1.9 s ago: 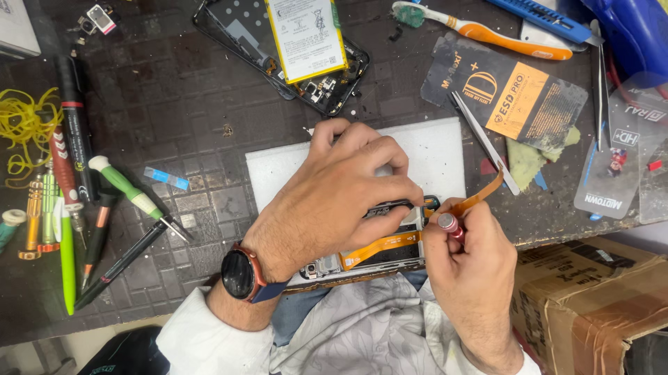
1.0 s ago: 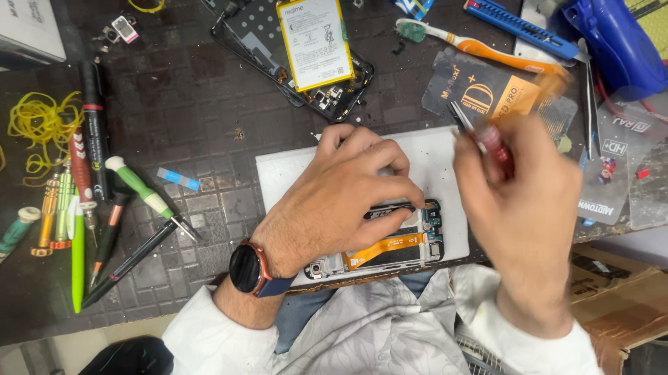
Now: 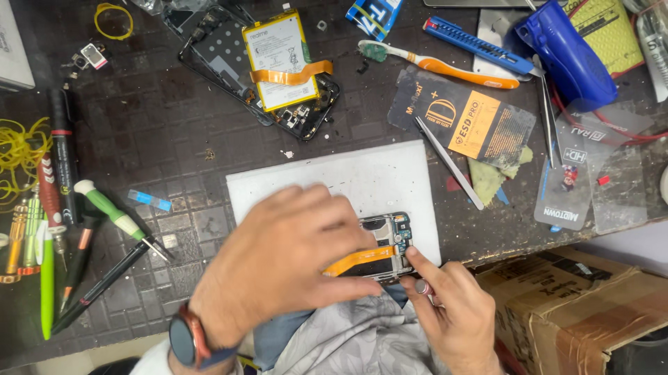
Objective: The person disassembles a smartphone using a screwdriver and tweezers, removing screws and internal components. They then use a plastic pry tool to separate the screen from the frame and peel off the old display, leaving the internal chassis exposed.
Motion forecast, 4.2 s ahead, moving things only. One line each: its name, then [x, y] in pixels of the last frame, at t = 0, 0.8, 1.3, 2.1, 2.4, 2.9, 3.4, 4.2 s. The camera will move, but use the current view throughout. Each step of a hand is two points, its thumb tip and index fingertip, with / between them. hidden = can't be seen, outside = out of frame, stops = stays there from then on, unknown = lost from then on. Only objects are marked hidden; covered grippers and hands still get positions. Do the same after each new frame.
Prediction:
smartphone chassis: [367, 250] [354, 245] [352, 245] [349, 250] stops
orange flex cable: [360, 257] hidden hidden [349, 171] [282, 34] [233, 67] stops
left hand: [377, 294]/[367, 247] [380, 273]/[387, 256] [390, 265]/[395, 250] [340, 184]/[346, 174] [259, 82]/[260, 61] [279, 139]/[273, 100] [324, 252]/[313, 230] [317, 247]/[316, 237]
right hand: [405, 282]/[414, 247] [416, 280]/[417, 248] [418, 280]/[414, 246] [417, 281]/[414, 243] [416, 277]/[413, 241] [413, 275]/[412, 241] [421, 277]/[411, 242] [422, 276]/[413, 244]

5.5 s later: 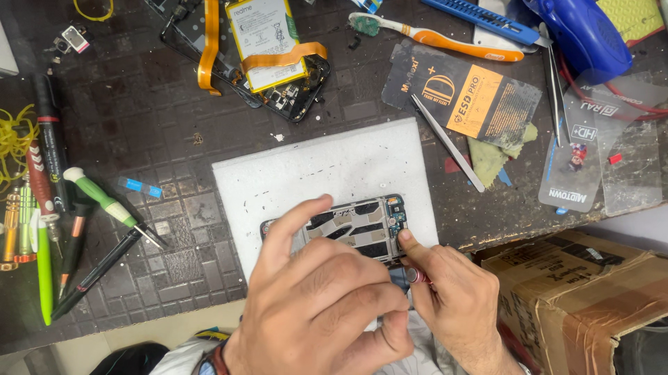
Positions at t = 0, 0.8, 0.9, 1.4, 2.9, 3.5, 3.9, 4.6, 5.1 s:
smartphone chassis: [339, 229] [335, 239] [335, 239] [354, 234] [339, 244] [343, 236] [335, 235] [326, 238] [333, 241]
pink precision screwdriver: [415, 276] [417, 278] [417, 277] [424, 279] [388, 85] stops
silver tweezers: [448, 143] [448, 143] [448, 143] [448, 143] [448, 143] [465, 142] [550, 159] [387, 192] [374, 211]
left hand: [402, 303]/[389, 301] [236, 102]/[236, 88] [207, 82]/[213, 56] [349, 191]/[344, 173] [338, 213]/[340, 201] [329, 204]/[328, 194] [317, 200]/[316, 190] [304, 187]/[301, 179] [292, 179]/[290, 172]
right hand: [415, 268]/[405, 231] [419, 266]/[406, 230] [418, 265]/[405, 229] [416, 264]/[407, 232] [450, 139]/[460, 112] [482, 163]/[489, 163] [531, 169]/[534, 170] [395, 208]/[404, 191] [400, 227]/[393, 196]

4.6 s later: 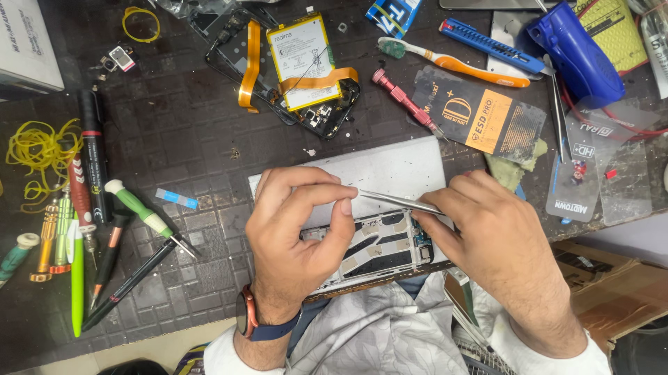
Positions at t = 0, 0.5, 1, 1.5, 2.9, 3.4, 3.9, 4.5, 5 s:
smartphone chassis: [367, 248] [368, 251] [367, 252] [370, 252] [398, 263] [391, 216] [365, 204] [356, 199] [358, 199]
silver tweezers: [412, 204] [399, 223] [408, 225] [419, 212] [584, 294] [552, 284] [527, 276] [481, 276] [481, 284]
left hand: [344, 200]/[345, 192] [335, 192]/[335, 186] [332, 191]/[332, 185] [331, 189]/[331, 184] [398, 305]/[380, 235] [401, 226]/[391, 173] [372, 214]/[377, 157] [356, 210]/[377, 164] [360, 203]/[380, 165]
right hand: [421, 219]/[429, 204] [424, 237]/[419, 208] [421, 236]/[421, 208] [438, 226]/[433, 201] [584, 296]/[574, 291] [573, 301]/[544, 281] [517, 279]/[516, 266] [439, 272]/[463, 263] [425, 272]/[456, 264]

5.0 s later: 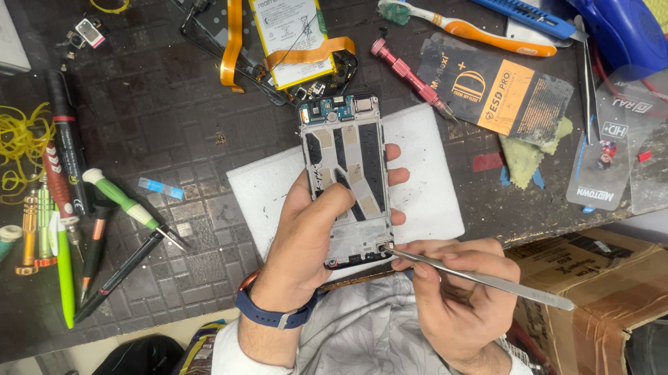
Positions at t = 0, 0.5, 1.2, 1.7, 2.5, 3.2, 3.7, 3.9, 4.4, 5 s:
smartphone chassis: [347, 181] [345, 180] [341, 174] [337, 173] [335, 172] [337, 174] [338, 174] [340, 173] [342, 176] [344, 169]
silver tweezers: [480, 278] [476, 276] [467, 286] [450, 307] [445, 302] [444, 294] [456, 273] [477, 270] [522, 45] outside
small black phone component: [382, 248] [380, 246] [374, 244] [373, 244] [371, 241] [372, 244] [376, 242] [398, 239] [386, 46] [291, 12]
left hand: [348, 186]/[372, 142] [348, 186]/[369, 140] [340, 185]/[368, 137] [333, 188]/[362, 132] [333, 185]/[361, 130] [335, 185]/[363, 133] [336, 183]/[363, 132] [338, 184]/[363, 133] [344, 184]/[368, 132] [343, 170]/[365, 127]
right hand: [420, 260]/[454, 253] [413, 257]/[444, 247] [405, 257]/[428, 261] [398, 269]/[429, 280] [391, 261]/[421, 269] [393, 268]/[417, 265] [409, 256]/[430, 254] [435, 256]/[451, 255] [430, 51]/[460, 43] outside

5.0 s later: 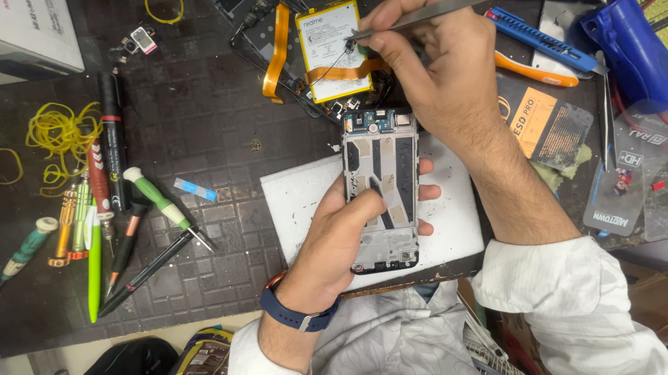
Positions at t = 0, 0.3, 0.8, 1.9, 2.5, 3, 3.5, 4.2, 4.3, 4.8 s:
smartphone chassis: [381, 190] [382, 191] [381, 190] [382, 193] [384, 197] [390, 199] [389, 200] [453, 272] [440, 259] [415, 225]
silver tweezers: [433, 11] [429, 10] [410, 8] hidden hidden hidden hidden hidden hidden hidden
left hand: [382, 191]/[403, 151] [381, 195]/[403, 149] [381, 197]/[405, 151] [339, 158]/[408, 146] [343, 159]/[411, 149] [349, 158]/[418, 152] [347, 161]/[416, 157] [419, 222]/[464, 237] [433, 224]/[431, 242] [443, 188]/[407, 177]
right hand: [382, 33]/[381, 26] [394, 24]/[402, 14] outside/[415, 6] outside/[575, 27] outside/[590, 11] outside outside/[616, 2] unknown

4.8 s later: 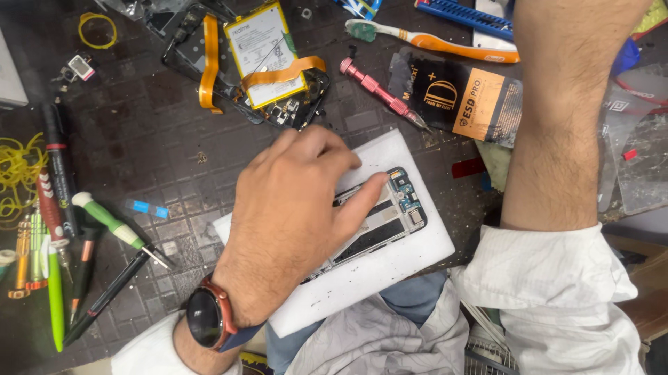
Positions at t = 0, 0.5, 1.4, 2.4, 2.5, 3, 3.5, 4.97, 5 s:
silver tweezers: hidden hidden [514, 232] [502, 235] [503, 235] [491, 255] [488, 262] [478, 260] [480, 258]
left hand: [384, 184]/[352, 177] [399, 174]/[380, 163] [397, 172]/[381, 169] [398, 174]/[382, 169] [398, 175]/[382, 170] [399, 173]/[382, 169] stops

